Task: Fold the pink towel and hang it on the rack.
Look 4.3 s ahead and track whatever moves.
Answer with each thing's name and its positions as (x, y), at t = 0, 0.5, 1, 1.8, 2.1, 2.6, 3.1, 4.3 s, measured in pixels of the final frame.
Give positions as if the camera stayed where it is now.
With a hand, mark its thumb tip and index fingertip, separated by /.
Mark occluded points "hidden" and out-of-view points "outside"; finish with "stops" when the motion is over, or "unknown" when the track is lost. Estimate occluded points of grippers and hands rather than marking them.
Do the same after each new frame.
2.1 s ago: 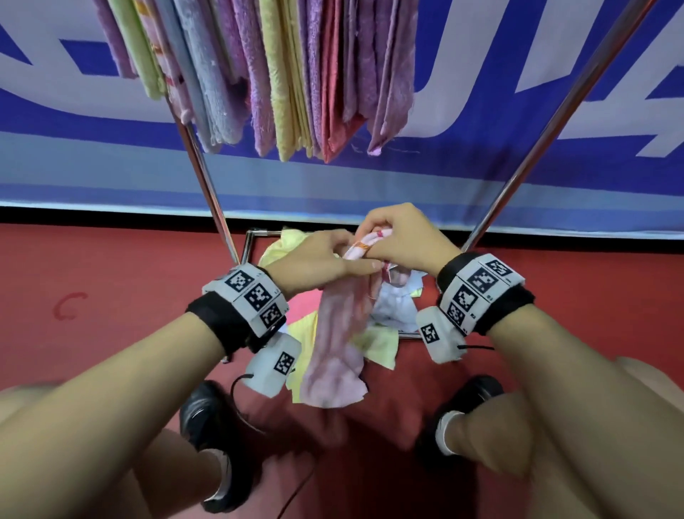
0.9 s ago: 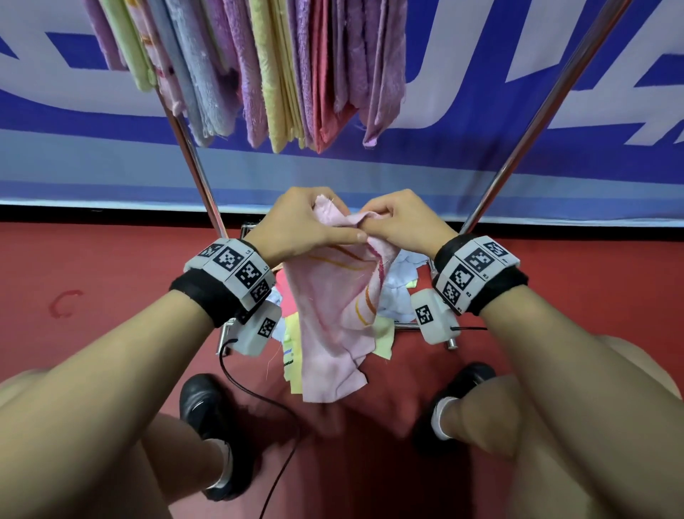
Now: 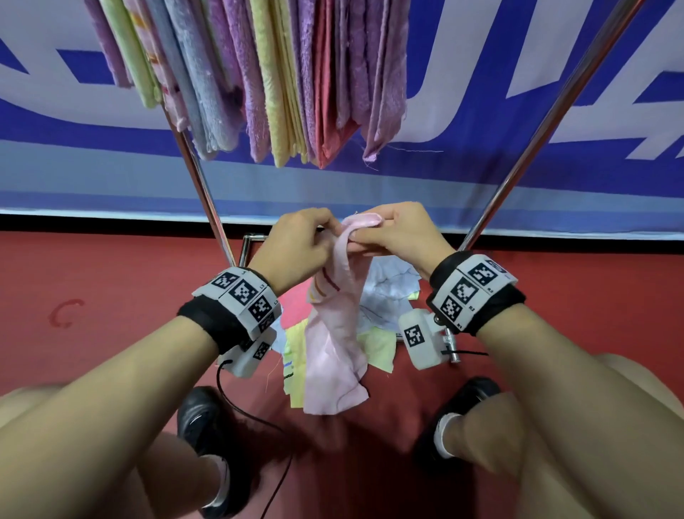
pale pink striped towel: (336, 310) (343, 310) (335, 313) (339, 313) (341, 313) (341, 324) (345, 323) (347, 305)
left hand: (331, 239)/(339, 240) (335, 246)/(334, 237) (349, 247)/(318, 248) (324, 253)/(321, 242) (334, 255)/(346, 244) (334, 259)/(348, 252) (343, 274)/(363, 265) (356, 255)/(353, 255)
right hand: (354, 242)/(349, 231) (355, 224)/(359, 225) (351, 258)/(358, 252) (372, 253)/(370, 247) (381, 237)/(378, 237) (371, 244)/(369, 241) (378, 243)/(370, 228) (362, 214)/(359, 217)

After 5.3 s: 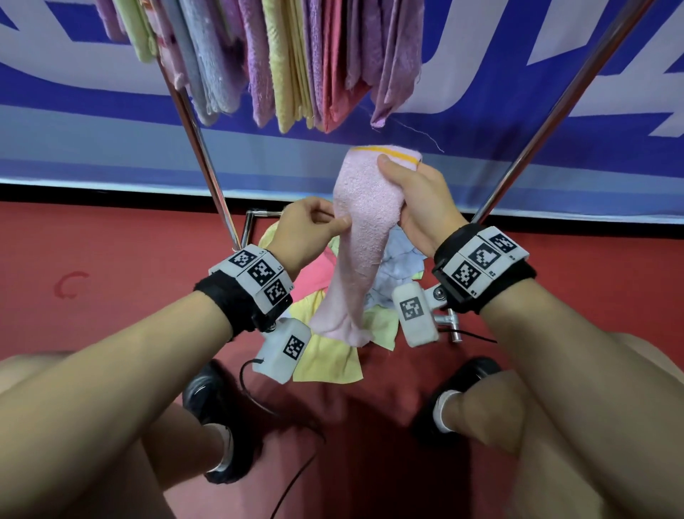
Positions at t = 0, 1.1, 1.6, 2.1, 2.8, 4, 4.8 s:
pale pink striped towel: (361, 235) (350, 248) (361, 226) (369, 227) (339, 236) (337, 225) hidden
left hand: (346, 221)/(341, 220) (344, 194)/(337, 208) (347, 207)/(342, 210) (363, 206)/(353, 215) (342, 197)/(334, 186) (340, 189)/(324, 197) unknown
right hand: (379, 164)/(373, 165) (362, 198)/(357, 197) (369, 175)/(368, 175) (380, 172)/(388, 164) (356, 191)/(352, 198) (353, 227)/(358, 240) unknown

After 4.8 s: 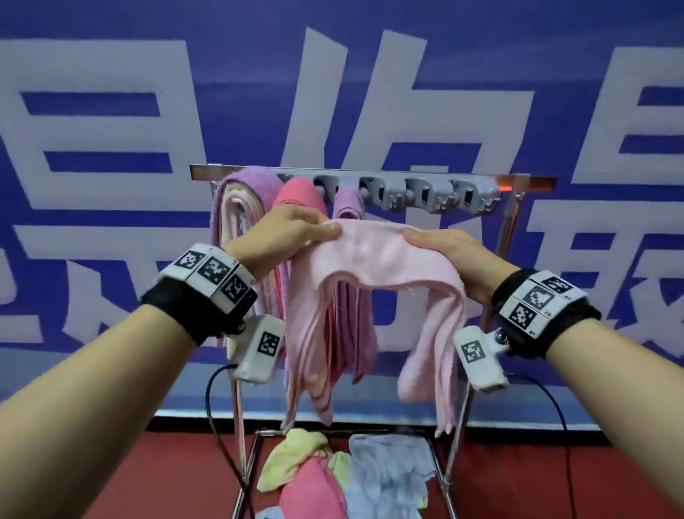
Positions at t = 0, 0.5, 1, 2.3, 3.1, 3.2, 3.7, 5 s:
pale pink striped towel: (374, 257) (353, 202) (333, 266) (351, 246) (340, 265) (340, 268) (338, 275) hidden
bright coral pink towel: (313, 492) (313, 492) (313, 492) (313, 492) (313, 492) (313, 492) (313, 492) (327, 482)
left hand: (341, 239)/(334, 247) (341, 155)/(338, 161) (333, 182)/(326, 186) (332, 227)/(332, 219) (330, 261)/(335, 222) (333, 271)/(332, 256) (332, 268)/(326, 268) (336, 497)/(333, 483)
right hand: (401, 242)/(398, 253) (374, 197)/(373, 224) (372, 223)/(379, 233) (374, 242)/(364, 226) (350, 270)/(362, 257) (333, 269)/(357, 251) (367, 262)/(374, 266) outside/(367, 508)

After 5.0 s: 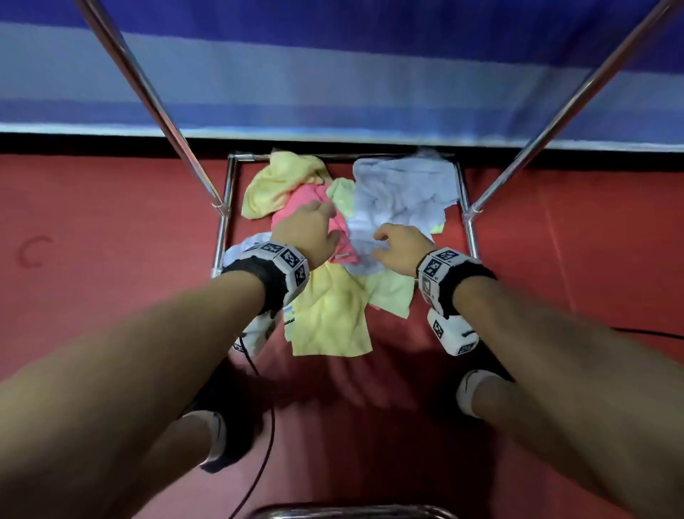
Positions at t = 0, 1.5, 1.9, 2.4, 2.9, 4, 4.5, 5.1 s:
bright coral pink towel: (321, 214) (377, 240) (388, 219) (323, 240) (364, 259) (366, 245) (368, 243) (371, 231)
left hand: (336, 229)/(332, 213) (386, 137)/(370, 158) (322, 168)/(329, 183) (369, 148)/(383, 166) (363, 203)/(365, 217) (358, 205)/(364, 192) (358, 175)/(366, 171) (345, 169)/(335, 161)
right hand: (376, 252)/(378, 238) (389, 154)/(404, 165) (421, 142)/(447, 75) (382, 174)/(382, 176) (388, 192)/(453, 197) (386, 184)/(410, 184) (393, 185)/(441, 184) (475, 163)/(421, 148)

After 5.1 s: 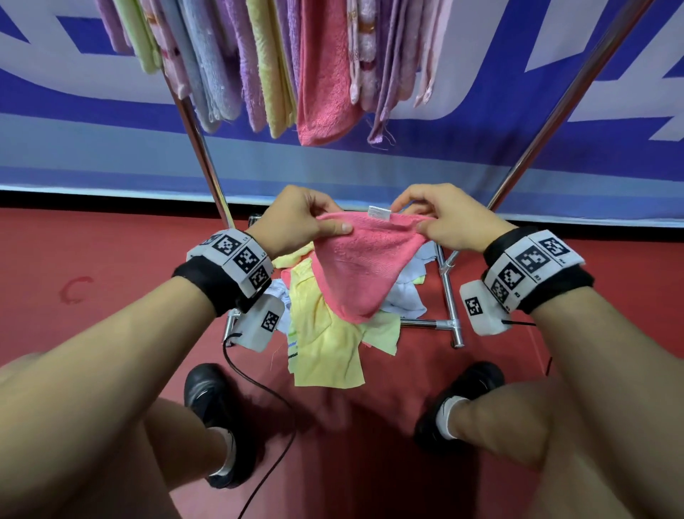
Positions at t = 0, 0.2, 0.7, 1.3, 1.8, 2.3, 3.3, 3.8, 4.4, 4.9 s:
bright coral pink towel: (363, 262) (365, 256) (362, 267) (357, 260) (339, 248) (340, 247) (346, 260) (347, 263) (356, 268) (344, 224)
left hand: (348, 228)/(342, 223) (352, 216)/(335, 216) (351, 244)/(335, 234) (346, 218)/(318, 214) (332, 203)/(301, 202) (321, 207)/(320, 207) (347, 229)/(346, 221) (349, 235)/(345, 223) (353, 254)/(349, 251) (360, 192)/(355, 182)
right hand: (427, 227)/(393, 217) (391, 213)/(366, 217) (360, 222)/(369, 221) (355, 218)/(360, 224) (384, 243)/(387, 235) (389, 221)/(393, 217) (367, 214)/(386, 176) (363, 226)/(353, 201) (362, 237)/(353, 228) (356, 202)/(345, 213)

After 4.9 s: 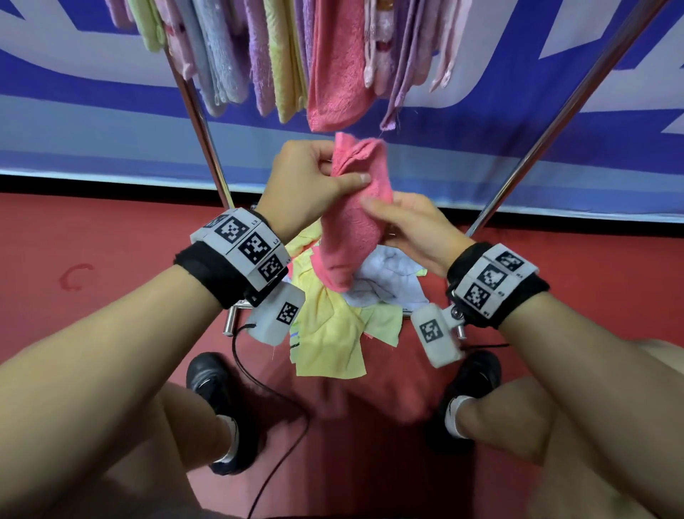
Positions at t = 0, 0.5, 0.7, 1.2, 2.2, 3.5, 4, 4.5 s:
bright coral pink towel: (353, 214) (379, 212) (396, 210) (409, 208) (388, 213) (385, 215) (386, 237) (380, 252)
left hand: (371, 181)/(365, 171) (369, 216)/(356, 218) (380, 219)/(381, 205) (408, 212)/(396, 218) (371, 208)/(365, 214) (375, 198)/(373, 206) (386, 204)/(385, 204) (365, 215)/(351, 227)
right hand: (366, 191)/(354, 203) (405, 172)/(396, 171) (423, 169)/(411, 165) (438, 157)/(431, 153) (407, 167)/(402, 155) (404, 161)/(402, 149) (416, 156)/(397, 173) (389, 190)/(380, 185)

